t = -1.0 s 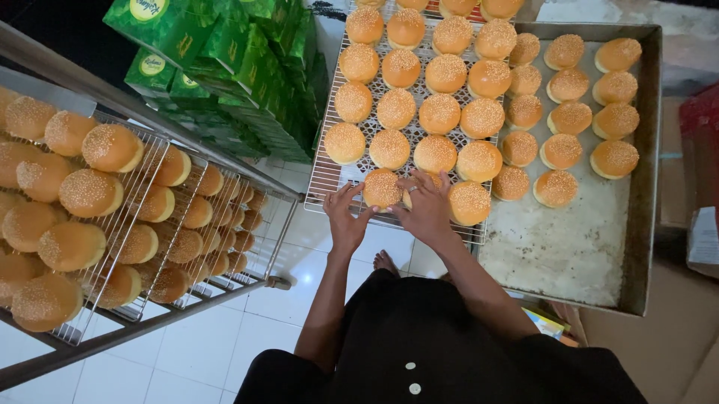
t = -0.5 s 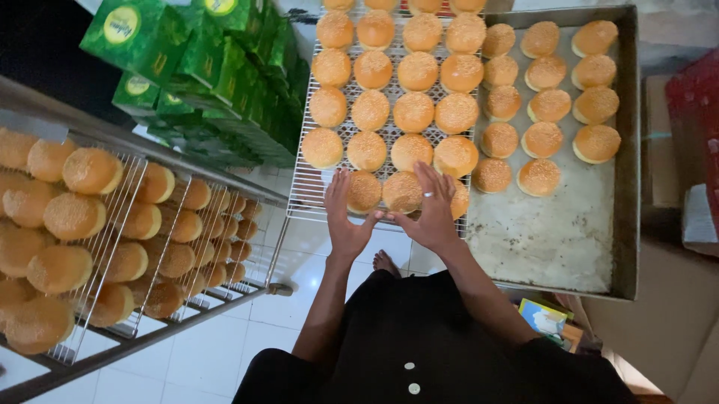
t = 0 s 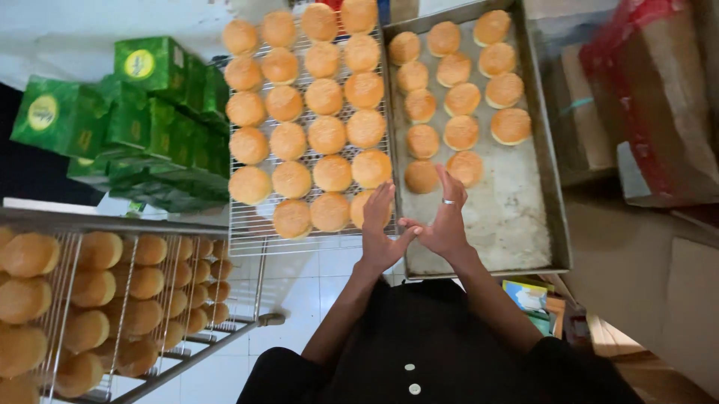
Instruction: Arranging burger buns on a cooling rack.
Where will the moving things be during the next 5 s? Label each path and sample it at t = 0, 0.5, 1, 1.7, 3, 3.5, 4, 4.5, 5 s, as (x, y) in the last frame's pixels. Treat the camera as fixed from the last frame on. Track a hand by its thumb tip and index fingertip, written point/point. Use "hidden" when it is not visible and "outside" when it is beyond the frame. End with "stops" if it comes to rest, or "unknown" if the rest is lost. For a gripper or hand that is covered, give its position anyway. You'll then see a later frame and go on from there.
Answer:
sesame burger bun: (465, 168) (465, 168) (468, 167) (470, 166) (320, 200) (233, 222) (240, 224) stops
left hand: (421, 228)/(391, 187) (491, 205)/(461, 167) (485, 191)/(453, 166) (482, 191)/(458, 164) (313, 229)/(283, 214) (226, 249)/(192, 242) (233, 247)/(202, 240) (226, 248)/(189, 237) (261, 232)/(218, 207)
right hand: (398, 222)/(440, 168) (475, 202)/(518, 156) (479, 191)/(492, 146) (479, 184)/(492, 146) (324, 223)/(321, 184) (225, 248)/(214, 207) (232, 244)/(219, 211) (225, 245)/(219, 209) (243, 237)/(243, 186)

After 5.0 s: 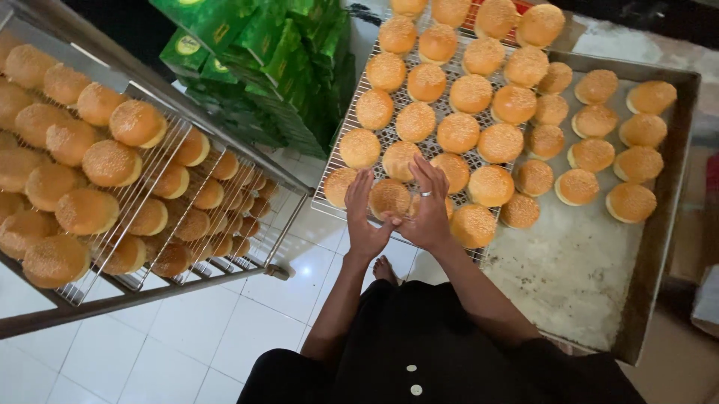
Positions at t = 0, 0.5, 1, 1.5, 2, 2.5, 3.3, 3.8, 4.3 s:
sesame burger bun: (340, 187) (340, 187) (340, 187) (340, 187) (340, 187) (340, 187) (343, 203) (344, 206) (341, 235)
wire cooling rack with buns: (443, 117) (443, 117) (443, 117) (443, 117) (443, 117) (441, 129) (441, 132) (441, 133) (431, 142)
left hand: (404, 215)/(370, 172) (512, 251)/(485, 199) (516, 247)/(501, 203) (463, 228)/(443, 190) (378, 190)/(364, 160) (327, 150)/(333, 147) (343, 147)/(345, 158) (343, 149)/(345, 158) (329, 174)/(332, 182)
right hand: (381, 212)/(411, 165) (487, 237)/(535, 202) (520, 247)/(569, 215) (474, 233)/(517, 194) (471, 211)/(507, 186) (513, 208)/(507, 204) (504, 218)/(497, 213) (505, 217)/(500, 210) (509, 223)/(503, 214)

